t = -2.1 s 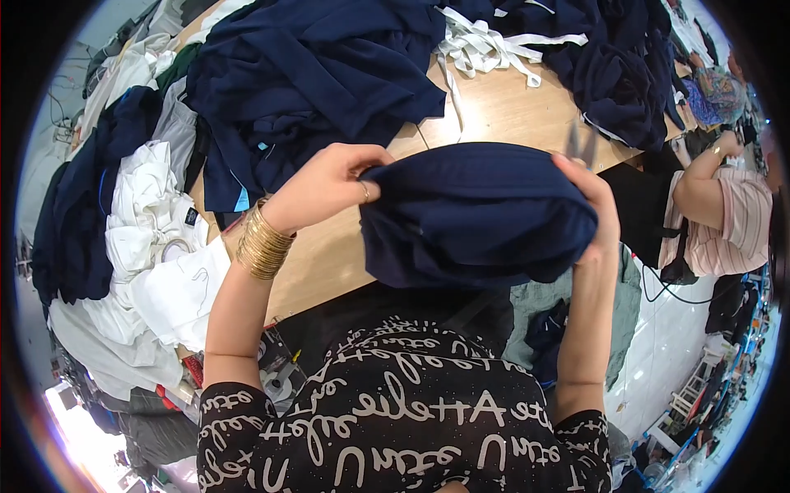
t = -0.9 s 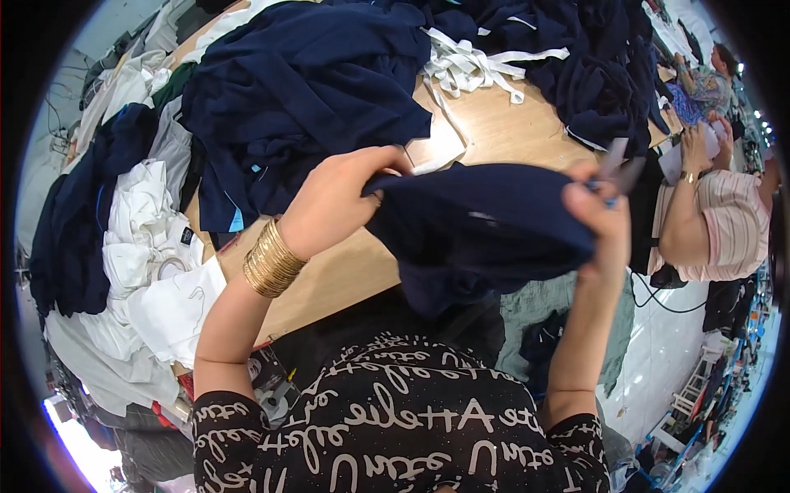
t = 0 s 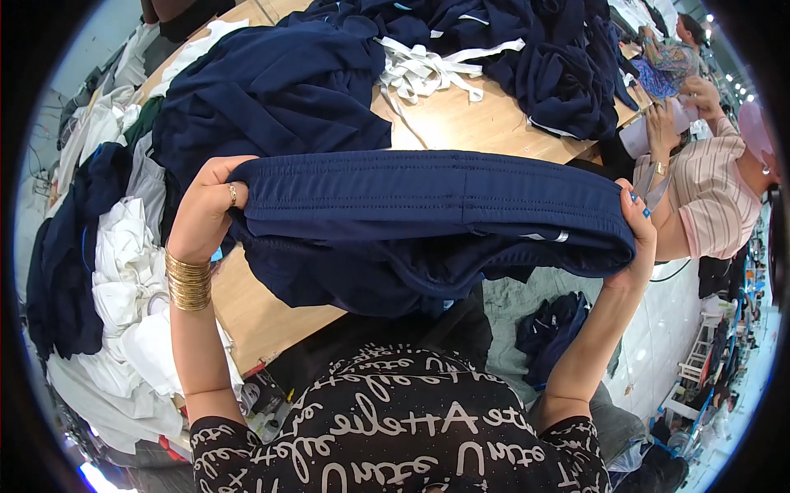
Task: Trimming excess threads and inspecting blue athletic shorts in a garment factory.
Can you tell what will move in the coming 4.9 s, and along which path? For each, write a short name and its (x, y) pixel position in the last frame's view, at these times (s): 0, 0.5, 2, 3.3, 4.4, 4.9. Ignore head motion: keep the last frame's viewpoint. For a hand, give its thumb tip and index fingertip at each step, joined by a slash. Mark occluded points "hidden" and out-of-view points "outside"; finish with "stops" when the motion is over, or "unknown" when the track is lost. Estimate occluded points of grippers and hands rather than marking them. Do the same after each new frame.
navy blue athletic shorts: (426, 228) (396, 256) (427, 265) (441, 276) (442, 286) (439, 283)
blue-handled thread snips: (643, 201) (521, 217) (466, 263) (491, 269) (490, 272) (496, 268)
left hand: (240, 203)/(277, 180) (314, 213)/(328, 202) (425, 220)/(432, 235) (439, 249)/(438, 251) (442, 256)/(439, 262) (436, 251)/(439, 258)
right hand: (622, 190)/(617, 185) (502, 220)/(503, 225) (441, 266)/(444, 260) (474, 279)/(491, 259) stops

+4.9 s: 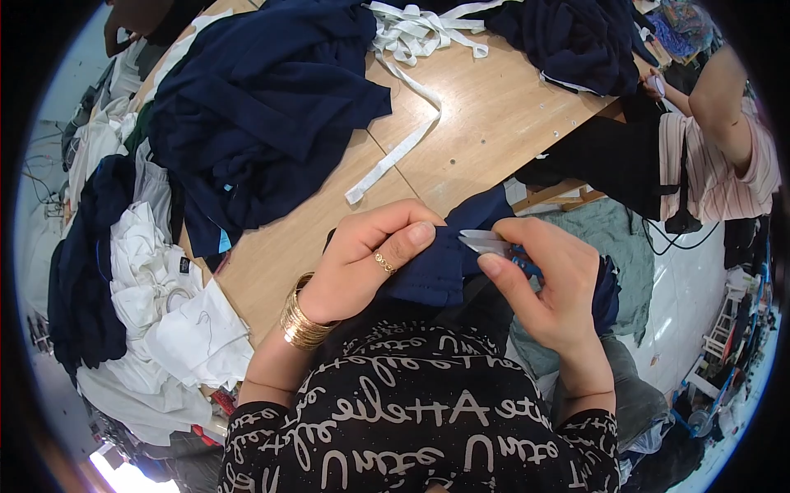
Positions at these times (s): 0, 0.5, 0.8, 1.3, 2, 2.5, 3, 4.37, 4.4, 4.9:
navy blue athletic shorts: (438, 266) (436, 271) (436, 271) (441, 262) (438, 269) (437, 270) (438, 270) (443, 259) (443, 260) (436, 236)
blue-handled thread snips: (504, 248) (493, 254) (495, 254) (502, 239) (496, 255) (500, 247) (496, 249) (529, 213) (528, 213) (500, 226)
left hand: (431, 231)/(439, 237) (430, 235)/(438, 243) (431, 237)/(441, 241) (418, 227)/(437, 230) (428, 235)/(438, 239) (428, 236)/(438, 239) (432, 239)/(437, 240) (436, 299)/(439, 258) (437, 300)/(442, 257) (437, 258)/(472, 201)
right hand: (485, 258)/(504, 238) (473, 266)/(492, 246) (476, 260)/(497, 242) (489, 250)/(505, 232) (479, 270)/(500, 243) (486, 259)/(505, 242) (485, 259)/(504, 238) (478, 242)/(477, 233) (479, 239)/(477, 230) (456, 225)/(463, 203)

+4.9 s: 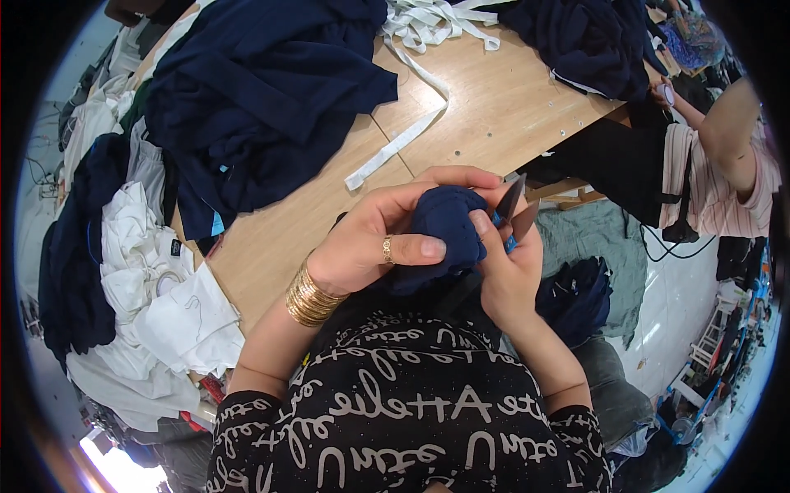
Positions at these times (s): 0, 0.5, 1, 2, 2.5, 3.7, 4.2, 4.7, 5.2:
blue-handled thread snips: (510, 222) (542, 235) (517, 253) (510, 258) (513, 245) (506, 253) (515, 248) stops
left hand: (448, 252)/(483, 194) (445, 252)/(460, 219) (437, 260)/(457, 215) (432, 265)/(456, 212) (430, 266)/(455, 210) (429, 267)/(454, 211) (435, 270)/(458, 220) unknown
right hand: (465, 218)/(473, 196) (500, 261)/(523, 192) (488, 273)/(510, 246) (486, 269)/(511, 254) (488, 263)/(508, 246) (480, 265)/(504, 247) (489, 261)/(512, 245) (493, 258)/(519, 240) (491, 264)/(514, 239)

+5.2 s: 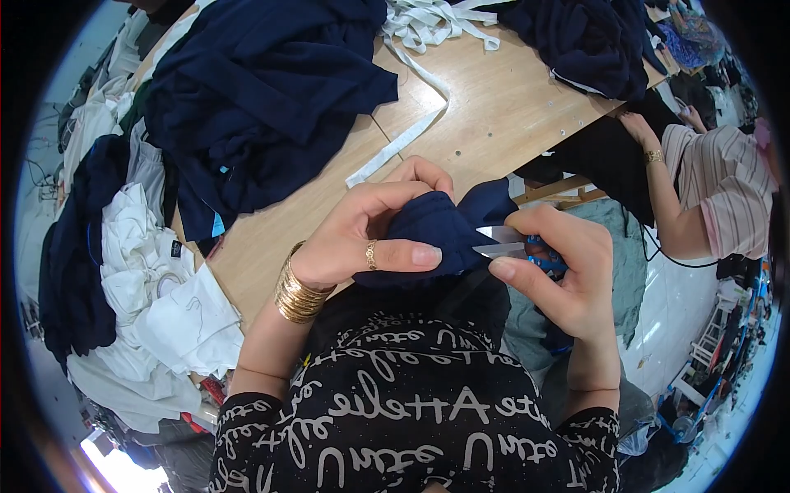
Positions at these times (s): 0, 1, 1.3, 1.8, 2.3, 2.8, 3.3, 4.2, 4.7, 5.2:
navy blue athletic shorts: (444, 230) (448, 231) (447, 228) (448, 234) (446, 242) (439, 269) (453, 218) (518, 196) (486, 194) (472, 187)
blue-handled thread snips: (523, 246) (517, 261) (514, 258) (526, 251) (515, 262) (511, 223) (664, 132) (722, 147) (735, 147) (710, 131)
left hand: (435, 262)/(452, 223) (438, 266)/(450, 235) (435, 262)/(454, 235) (434, 272)/(446, 243) (435, 278)/(451, 247) (443, 258)/(435, 235) (304, 220)/(337, 189) (340, 169)/(381, 131) (259, 160)/(301, 129) (248, 156)/(275, 125)
right hand: (495, 264)/(517, 238) (494, 273)/(517, 251) (492, 271)/(517, 251) (498, 266)/(516, 249) (490, 277)/(502, 253) (472, 247)/(477, 220) (647, 124)/(634, 129) (657, 160)/(640, 118) (717, 148)/(707, 129) (690, 127)/(677, 110)

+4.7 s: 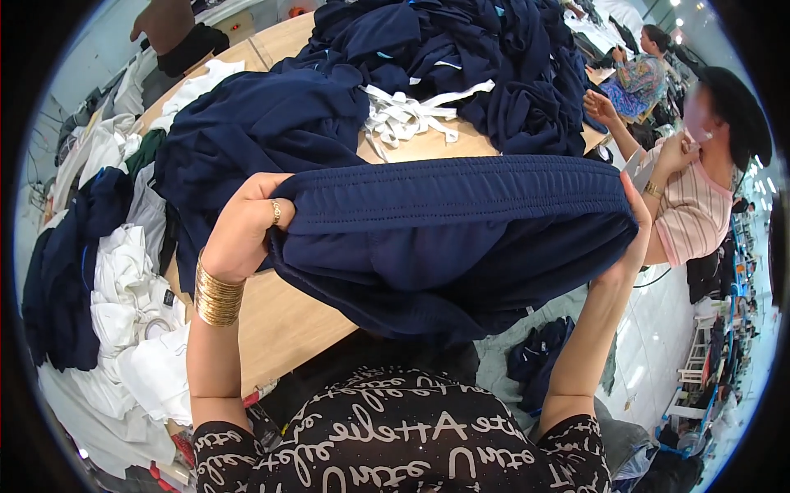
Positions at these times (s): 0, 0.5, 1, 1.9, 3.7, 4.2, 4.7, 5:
navy blue athletic shorts: (444, 246) (436, 242) (347, 103) (328, 190) (413, 290) (415, 280) (425, 245) (468, 256)
blue-handled thread snips: (637, 173) (611, 170) (649, 78) (451, 183) stops
left hand: (289, 220)/(321, 202) (278, 216)/(303, 196) (159, 74)/(187, 29) (360, 254)/(359, 246) (497, 319)/(463, 332) (287, 200)/(308, 204) (443, 298)/(446, 263) (454, 265)/(459, 208)
right hand: (624, 181)/(611, 170) (597, 174)/(583, 165) (601, 50)/(615, 42) (447, 229)/(441, 219) (466, 315)/(460, 303) (544, 279)/(538, 255) (435, 262)/(464, 216) (506, 236)/(515, 214)

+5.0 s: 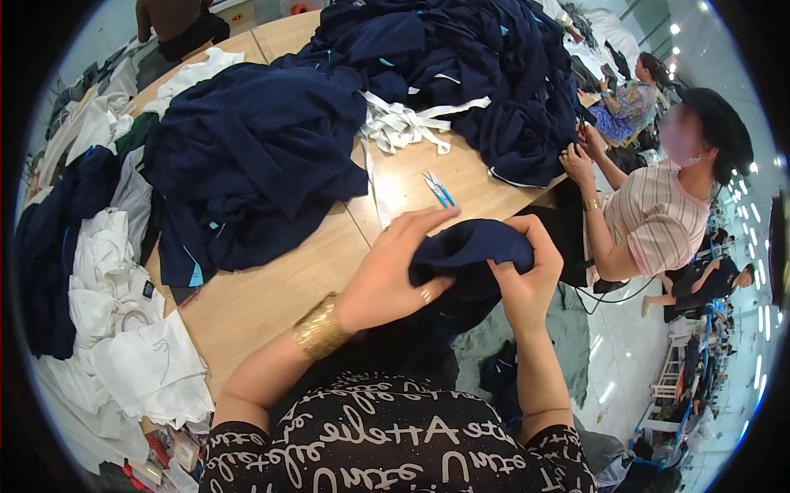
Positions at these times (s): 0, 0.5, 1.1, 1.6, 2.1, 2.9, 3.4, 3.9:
navy blue athletic shorts: (467, 265) (498, 332) (246, 127) (294, 225) (303, 229) (288, 231) (316, 248) (315, 252)
left hand: (446, 274)/(456, 219) (326, 331)/(365, 318) (107, 201)/(88, 163) (248, 325)/(231, 292) (246, 324)/(243, 299) (336, 261)/(324, 225) (362, 310)/(367, 301) (358, 313)/(358, 265)
right hand: (499, 249)/(508, 229) (695, 204)/(695, 189) (500, 135)/(494, 110) (426, 278)/(423, 245) (432, 275)/(412, 250) (390, 232)/(385, 222) (411, 292)/(385, 274) (430, 309)/(419, 304)

